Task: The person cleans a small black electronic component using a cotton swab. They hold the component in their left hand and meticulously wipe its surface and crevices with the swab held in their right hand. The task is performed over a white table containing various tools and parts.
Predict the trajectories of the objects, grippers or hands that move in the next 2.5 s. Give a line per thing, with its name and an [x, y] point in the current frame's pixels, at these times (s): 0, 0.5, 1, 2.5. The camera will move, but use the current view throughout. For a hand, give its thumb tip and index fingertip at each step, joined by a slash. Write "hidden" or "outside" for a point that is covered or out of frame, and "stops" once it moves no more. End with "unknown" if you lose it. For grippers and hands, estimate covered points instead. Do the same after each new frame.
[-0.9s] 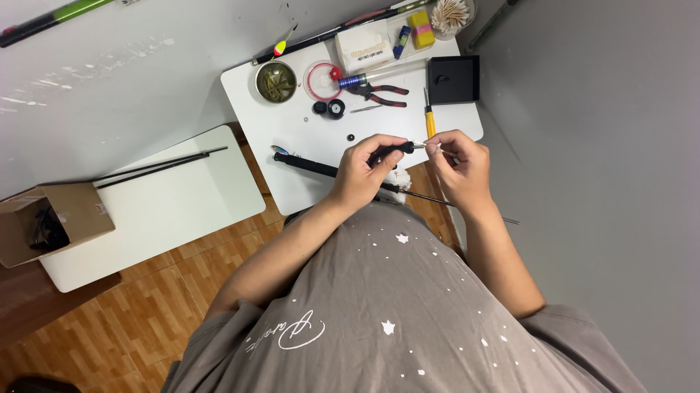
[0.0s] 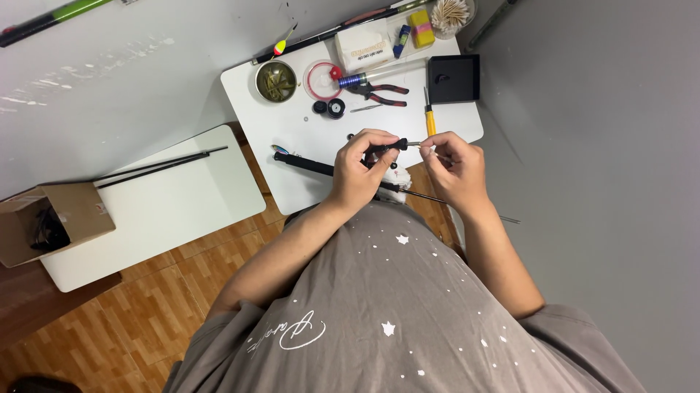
cotton swab: [436, 152] [431, 153] [429, 149] [413, 156]
right hand: [426, 148]/[426, 149] [420, 149]/[422, 149] [422, 146]/[425, 148] [409, 153]/[414, 152]

